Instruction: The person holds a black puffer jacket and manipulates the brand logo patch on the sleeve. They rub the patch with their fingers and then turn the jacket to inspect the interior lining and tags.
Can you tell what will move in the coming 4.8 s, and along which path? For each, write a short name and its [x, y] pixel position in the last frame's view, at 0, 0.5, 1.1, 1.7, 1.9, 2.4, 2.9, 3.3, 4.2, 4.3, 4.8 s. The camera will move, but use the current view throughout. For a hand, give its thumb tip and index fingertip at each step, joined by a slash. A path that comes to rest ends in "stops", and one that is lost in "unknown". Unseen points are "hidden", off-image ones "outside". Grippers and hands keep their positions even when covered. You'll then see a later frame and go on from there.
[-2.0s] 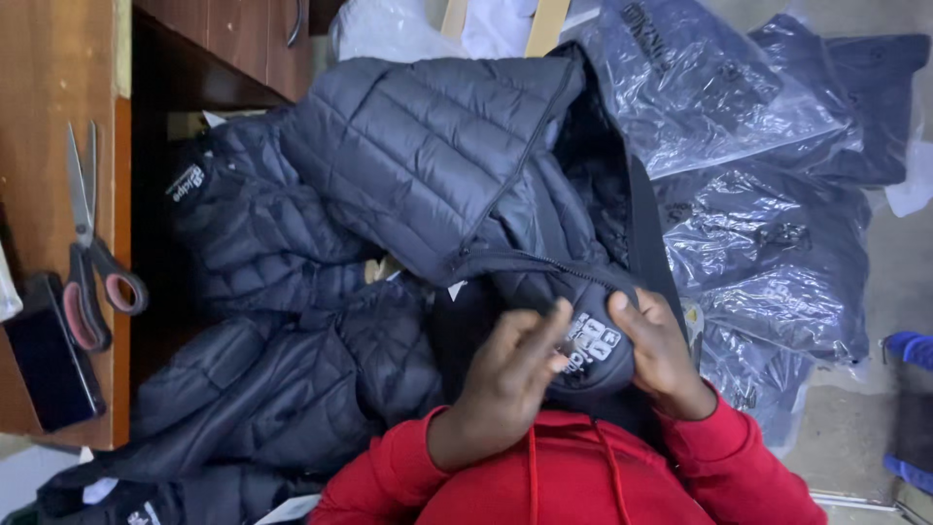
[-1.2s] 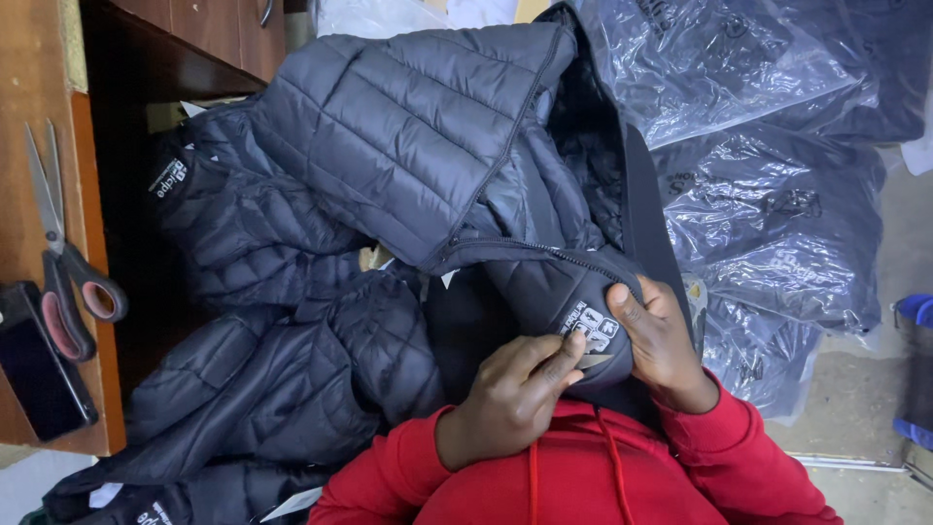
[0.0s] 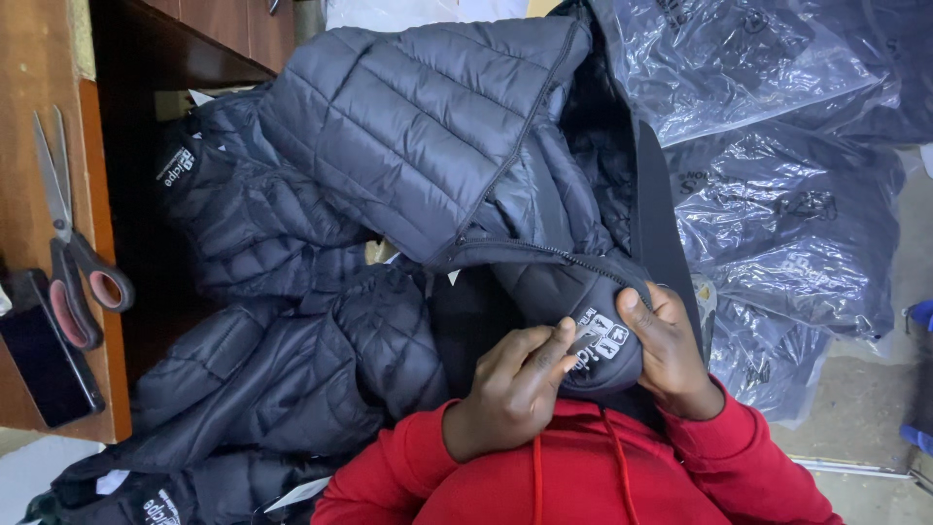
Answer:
right hand: [625, 299]/[599, 306] [628, 298]/[603, 310] [625, 303]/[615, 325] [625, 300]/[595, 305] [623, 300]/[593, 301] [626, 301]/[591, 295] [624, 301]/[589, 291] [619, 302]/[589, 291] [618, 308]/[591, 300] [621, 303]/[593, 300] [616, 298]/[606, 316]

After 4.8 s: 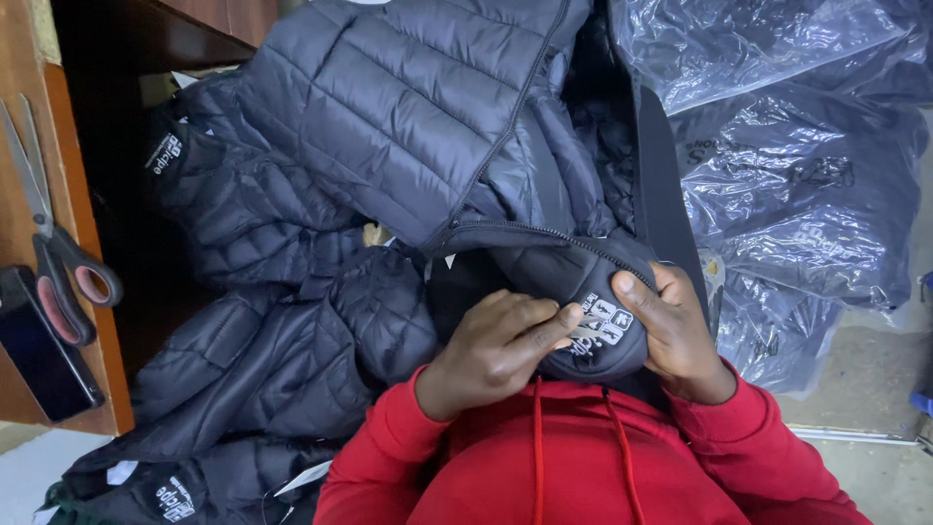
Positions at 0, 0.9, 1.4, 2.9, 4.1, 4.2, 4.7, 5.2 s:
small metal razor blade: [583, 332] [590, 319] [591, 351] [588, 333] stops
left hand: [565, 342]/[581, 319] [572, 337]/[584, 316] [576, 367]/[580, 336] [569, 356]/[571, 334] [571, 362]/[583, 333] [575, 361]/[584, 332] [571, 360]/[583, 332] [569, 354]/[586, 335]
right hand: [619, 279]/[608, 298] [606, 282]/[593, 296] [614, 285]/[606, 306] [614, 294]/[600, 279] [603, 285]/[601, 289] [607, 294]/[608, 292] [605, 296]/[608, 299] [600, 292]/[606, 298]

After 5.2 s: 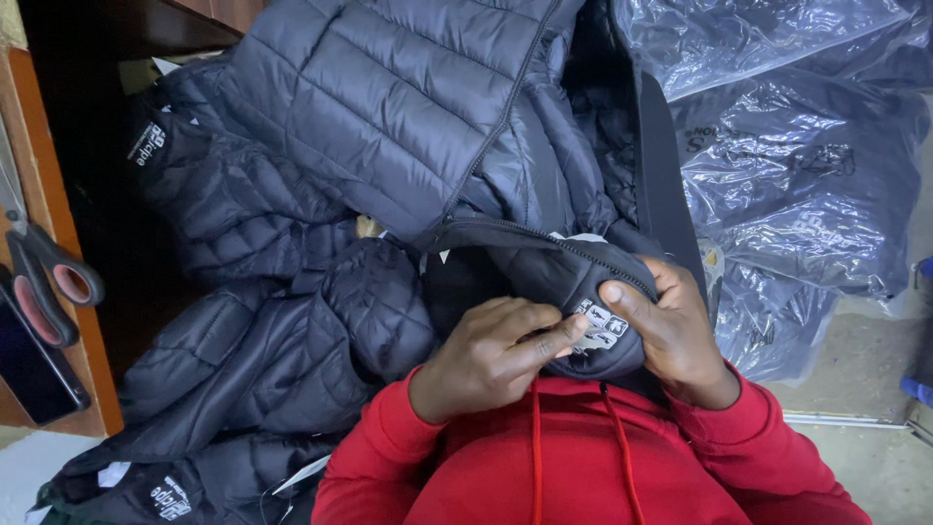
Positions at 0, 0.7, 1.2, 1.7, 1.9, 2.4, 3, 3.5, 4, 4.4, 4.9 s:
left hand: [569, 352]/[587, 334] [560, 348]/[585, 332] [585, 369]/[588, 337] [582, 375]/[588, 335] [582, 373]/[588, 338] [589, 373]/[589, 336] [579, 361]/[580, 337] [583, 361]/[584, 339] [578, 357]/[585, 338] [581, 364]/[586, 342] [576, 368]/[586, 341]
right hand: [601, 287]/[606, 294] [600, 297]/[601, 303] [634, 270]/[598, 308] [632, 277]/[590, 283] [631, 275]/[589, 287] [631, 273]/[601, 298] [633, 268]/[584, 268] [631, 273]/[601, 313] [632, 272]/[596, 307] [632, 273]/[599, 303] [630, 278]/[626, 335]

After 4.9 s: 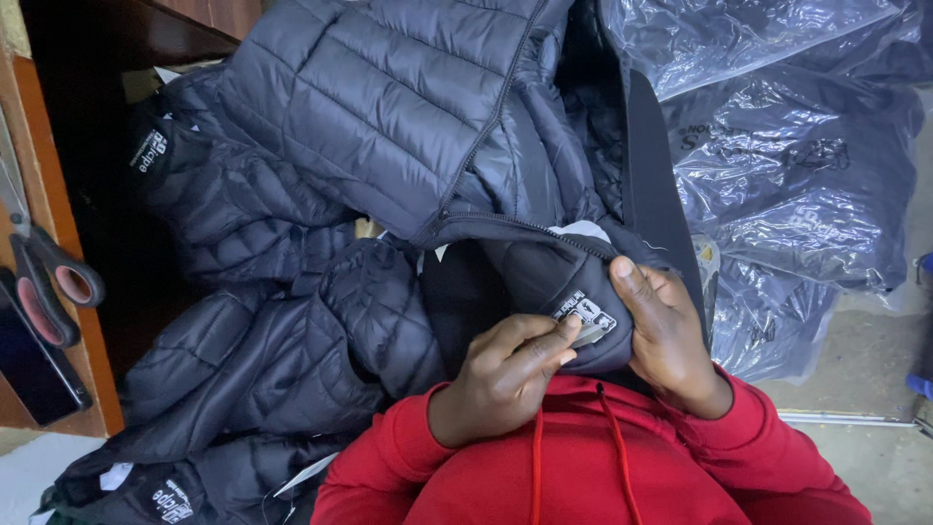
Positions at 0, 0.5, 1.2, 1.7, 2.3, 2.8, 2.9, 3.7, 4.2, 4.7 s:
right hand: [619, 267]/[617, 324] [612, 268]/[578, 296] [611, 270]/[582, 301] [615, 272]/[614, 319] [613, 271]/[611, 320] [610, 268]/[564, 273] [611, 268]/[573, 292] [618, 267]/[608, 311] [605, 254]/[580, 292] [615, 266]/[597, 304]

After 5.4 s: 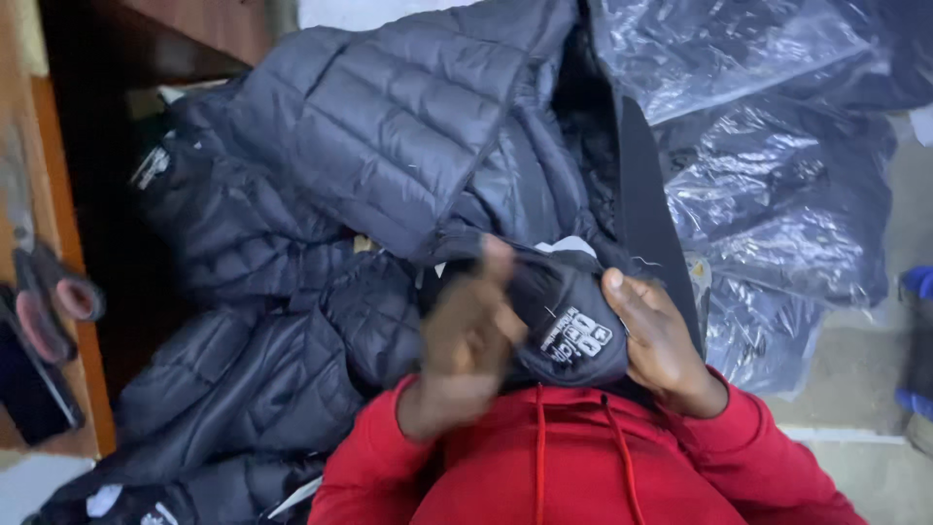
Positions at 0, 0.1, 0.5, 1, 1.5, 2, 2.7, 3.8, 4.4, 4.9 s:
small metal razor blade: [588, 341] [589, 341] [590, 340] [576, 329] [562, 319] [564, 319] [561, 316] [570, 342] stops
left hand: [487, 334]/[523, 306] [596, 394]/[578, 296] [576, 359]/[579, 333] [539, 350]/[541, 312] [561, 340]/[560, 312] [560, 336]/[563, 310] [554, 329]/[563, 307] [568, 361]/[569, 326] [577, 363]/[577, 332] [570, 356]/[572, 333]
right hand: [611, 279]/[595, 328] [610, 274]/[570, 305] [606, 286]/[603, 327] [584, 307]/[581, 280] [589, 302]/[585, 274] [590, 286]/[589, 278] [579, 286]/[576, 277] [590, 282]/[592, 292] [589, 275]/[589, 286] [595, 275]/[588, 286]

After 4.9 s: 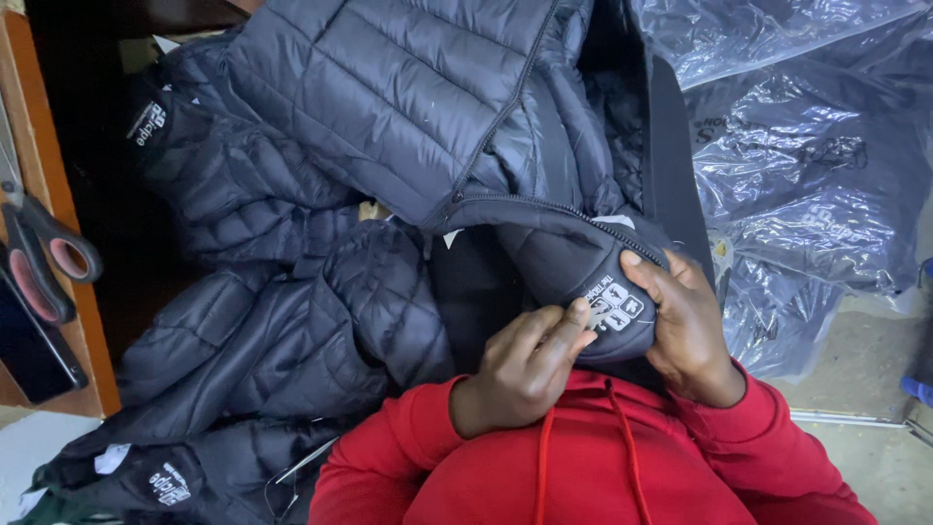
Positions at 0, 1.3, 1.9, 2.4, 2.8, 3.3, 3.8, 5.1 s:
left hand: [590, 337]/[594, 312] [574, 327]/[582, 306] [575, 330]/[585, 307] [572, 328]/[582, 306] [564, 332]/[581, 316] [569, 328]/[580, 309] [578, 349]/[584, 324] [584, 344]/[582, 313]
right hand: [620, 251]/[611, 262] [630, 244]/[613, 242] [629, 246]/[606, 237] [620, 249]/[602, 238] [620, 255]/[600, 244] [612, 284]/[614, 276] [613, 271]/[606, 259] [629, 268]/[616, 263]

